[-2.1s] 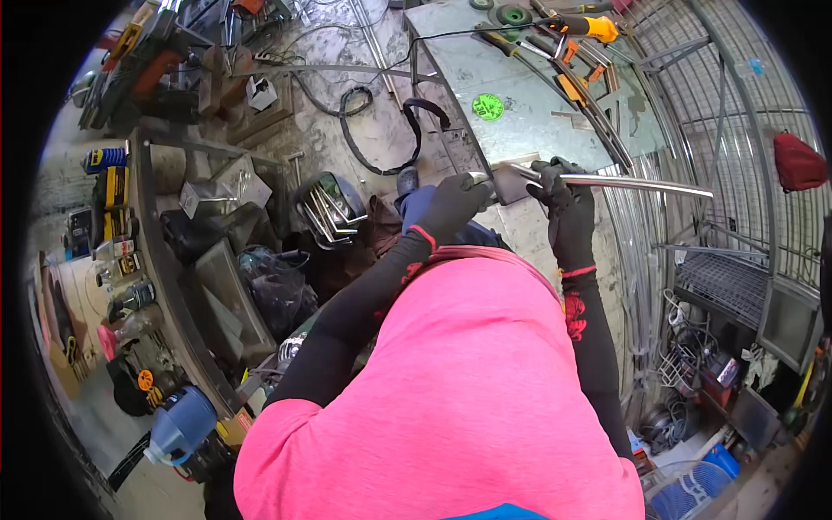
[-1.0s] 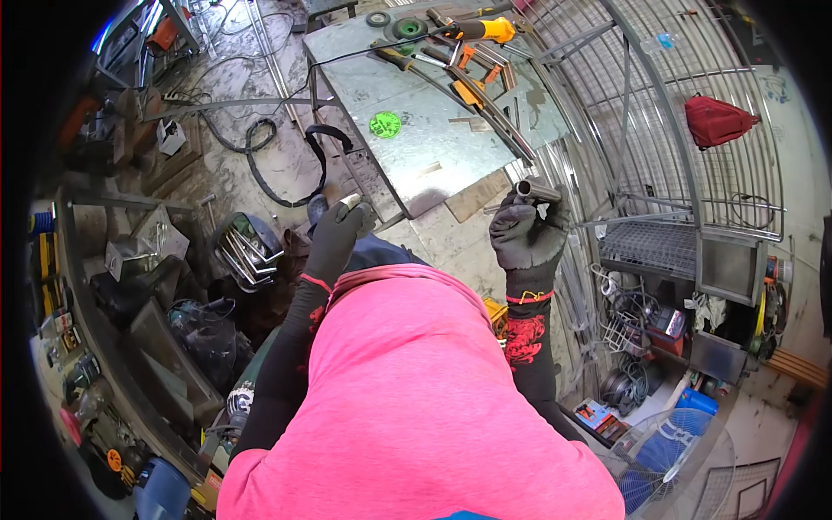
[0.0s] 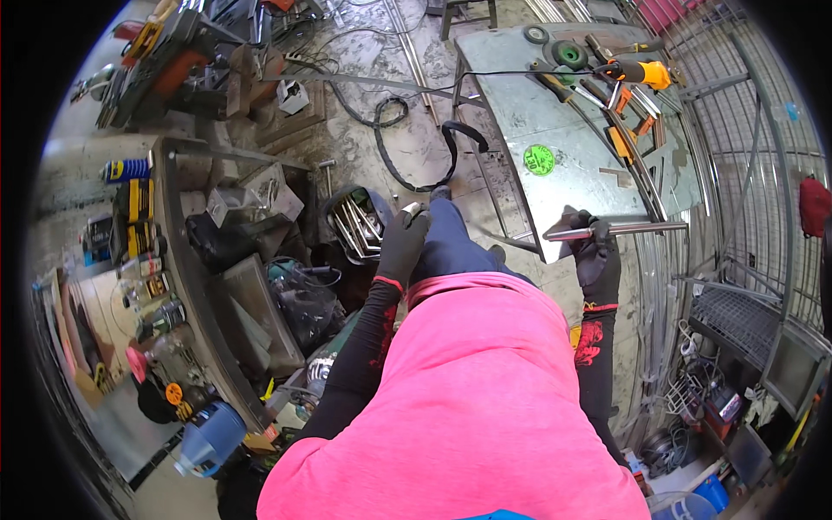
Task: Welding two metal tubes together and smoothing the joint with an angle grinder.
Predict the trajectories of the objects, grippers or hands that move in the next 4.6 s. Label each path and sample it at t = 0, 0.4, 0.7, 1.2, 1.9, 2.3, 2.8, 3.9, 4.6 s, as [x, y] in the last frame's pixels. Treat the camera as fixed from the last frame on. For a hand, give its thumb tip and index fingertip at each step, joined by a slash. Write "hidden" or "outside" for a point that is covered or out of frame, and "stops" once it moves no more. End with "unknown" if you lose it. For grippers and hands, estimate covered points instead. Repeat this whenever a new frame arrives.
L-shaped steel tube: [614, 229] [621, 231] [624, 274] [619, 337] [630, 282] [633, 250] [649, 250] [630, 222] [628, 217]
TIG welding torch: [465, 131] [465, 131] hidden hidden hidden [478, 159] [377, 181] [486, 192] [471, 203]
left hand: [427, 215]/[428, 211] [455, 191]/[446, 174] [466, 183]/[465, 170] [467, 175]/[465, 167] [493, 177]/[489, 176] [469, 173]/[474, 178] [407, 267]/[411, 265] [494, 232]/[498, 217] [480, 239]/[485, 227]
right hand: [607, 227]/[595, 229] [607, 234]/[587, 224] [589, 275]/[582, 277] [549, 318]/[555, 315] [581, 270]/[577, 267] [585, 242]/[576, 237] [625, 236]/[609, 223] [571, 223]/[572, 215] [565, 221]/[568, 212]

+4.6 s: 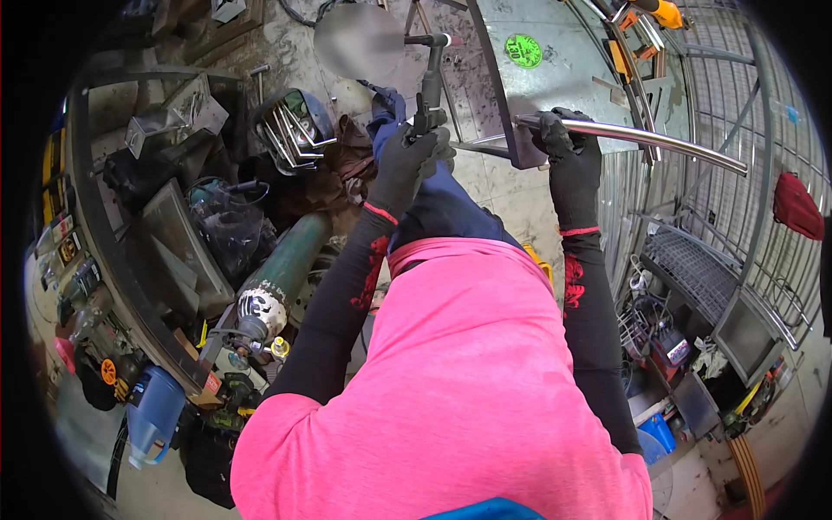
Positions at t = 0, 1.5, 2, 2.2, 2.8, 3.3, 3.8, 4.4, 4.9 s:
L-shaped steel tube: [627, 134] [619, 137] [616, 140] [621, 141] [616, 114] stops
TIG welding torch: [430, 86] [397, 94] [397, 83] [433, 82] [470, 67] [467, 69] [473, 68] stops
left hand: [438, 132]/[443, 121] [401, 134]/[407, 132] [404, 125]/[409, 121] [463, 120]/[463, 117] [501, 105]/[490, 98] [494, 107]/[488, 107] [502, 106]/[493, 103] [500, 108]/[491, 107] [503, 113]/[491, 102]
right hand: [549, 122]/[551, 114] [558, 128]/[557, 114] [610, 131]/[591, 121] [606, 133]/[589, 123] [587, 104]/[573, 91] [559, 105]/[561, 90] [554, 103]/[557, 87] [539, 102]/[549, 84] [539, 103]/[549, 83]

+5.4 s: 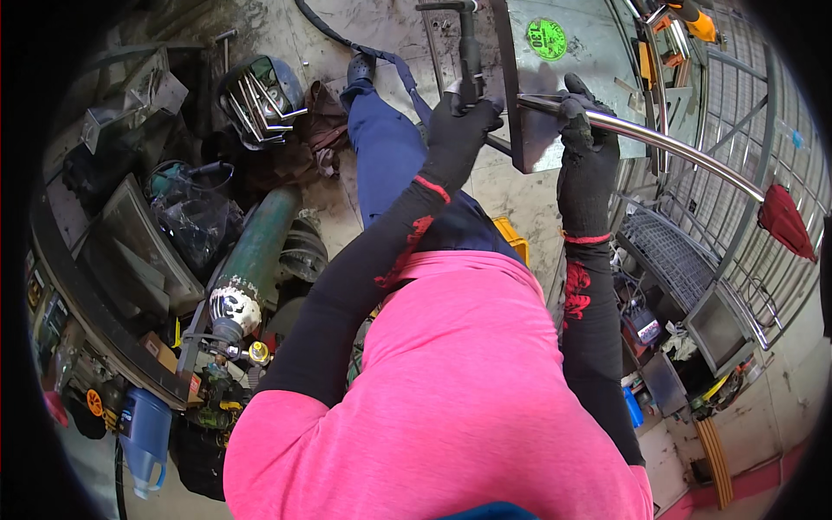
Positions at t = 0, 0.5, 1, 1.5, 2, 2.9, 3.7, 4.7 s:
TIG welding torch: [469, 55] [369, 70] [388, 77] [392, 82] [422, 97] [431, 107] stops
left hand: [496, 104]/[483, 89] [375, 109]/[390, 107] [381, 127]/[393, 117] [380, 123]/[390, 113] [393, 134]/[403, 131] [397, 135]/[410, 138] [401, 134]/[412, 137] [404, 139]/[413, 139]

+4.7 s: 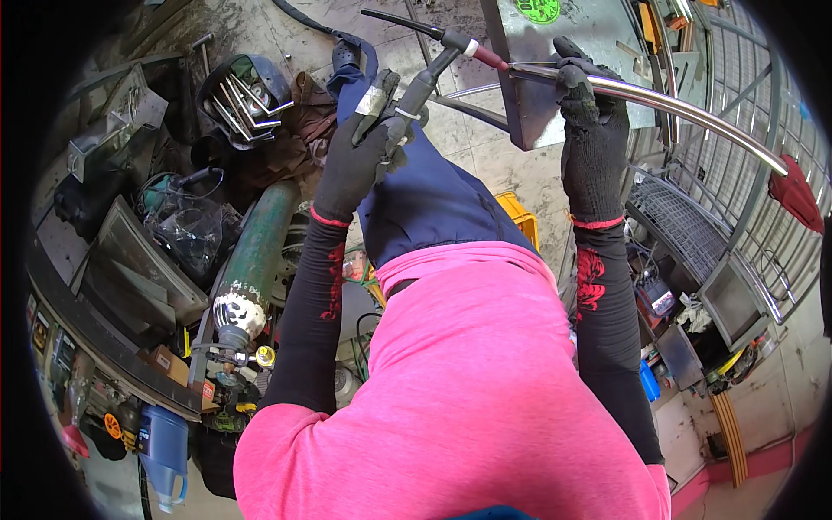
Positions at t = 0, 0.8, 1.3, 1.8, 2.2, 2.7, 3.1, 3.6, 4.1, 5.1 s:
L-shaped steel tube: [655, 100] [656, 98] [655, 100] [653, 101] [654, 99] [656, 103] [659, 115] [640, 165] [614, 157] [688, 88]
TIG welding torch: [422, 84] [424, 83] [424, 84] [425, 84] [424, 83] [351, 58] [356, 56] [355, 33] [360, 40] [402, 75]
short flat metal strip: hidden hidden hidden hidden hidden hidden [551, 67] [548, 89] [539, 83] [574, 89]
left hand: [389, 123]/[400, 122] [387, 126]/[403, 124] [389, 127]/[400, 114] [396, 125]/[392, 84] [391, 121]/[399, 100] [325, 101]/[345, 95] [319, 104]/[340, 109] [311, 86]/[332, 86] [319, 100]/[334, 101] [365, 138]/[370, 118]
right hand: [561, 76]/[566, 51] [571, 78]/[561, 59] [569, 74]/[560, 54] [569, 74]/[560, 57] [563, 76]/[567, 54] [574, 77]/[565, 63] [578, 97]/[567, 91] [591, 154]/[585, 145] [575, 148]/[569, 137] [651, 111]/[644, 100]

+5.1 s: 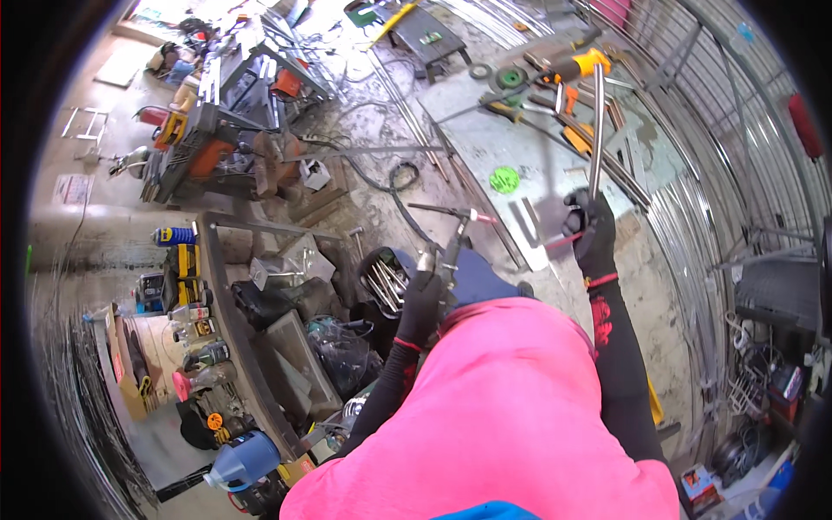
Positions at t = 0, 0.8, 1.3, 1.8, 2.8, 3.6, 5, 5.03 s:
L-shaped steel tube: [595, 162] [535, 165] [529, 155] [522, 158] stops
TIG welding torch: [454, 247] [463, 252] [467, 254] [476, 254] [479, 255] [484, 259] stops
short flat metal strip: [532, 220] [517, 228] [502, 219] [502, 224] [501, 222] [501, 221] hidden hidden
left hand: [441, 281]/[444, 272] [440, 281]/[445, 281] [450, 281]/[459, 279] [459, 275]/[467, 277] [459, 274]/[468, 274] [464, 286]/[471, 286] stops
right hand: [584, 199]/[579, 196] [533, 196]/[530, 196] [529, 193]/[526, 197] [523, 202]/[520, 199] [520, 201]/[521, 202] [520, 201]/[519, 202] [527, 197]/[525, 202] [527, 198]/[525, 202]

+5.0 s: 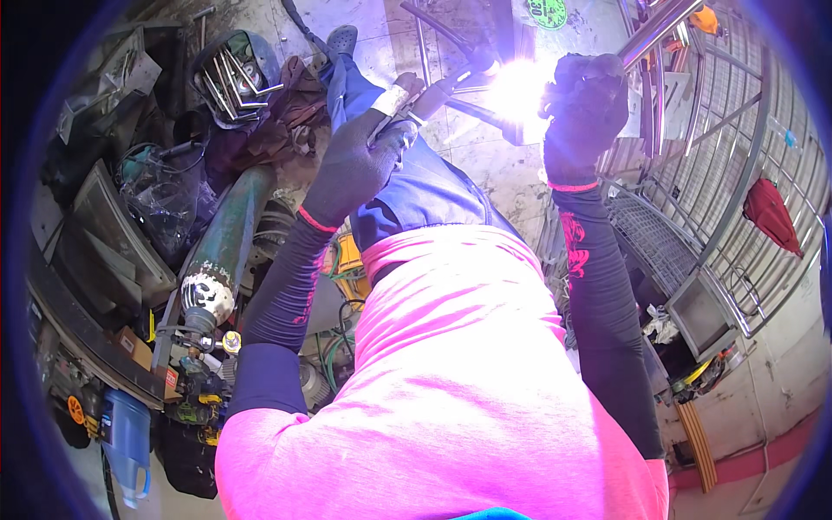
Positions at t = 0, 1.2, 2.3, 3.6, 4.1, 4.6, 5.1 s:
L-shaped steel tube: [642, 42] [690, 49] [672, 115] [636, 141] [634, 146] [621, 137] [636, 142]
TIG welding torch: [438, 94] [322, 67] [352, 50] [407, 32] [415, 34] stops
short flat metal strip: hidden hidden hidden [566, 80] [567, 77] [550, 70] [565, 74]
left hand: [402, 128]/[404, 124] [304, 119]/[313, 104] [323, 108]/[333, 91] [378, 71]/[383, 71] [388, 72]/[390, 76] [391, 77]/[392, 74] [393, 86]/[393, 79]
right hand: [600, 71]/[584, 67] [646, 71]/[640, 56] [636, 55]/[629, 31] [668, 188]/[647, 138] [660, 187]/[646, 146] [649, 186]/[635, 154] [667, 180]/[642, 140]

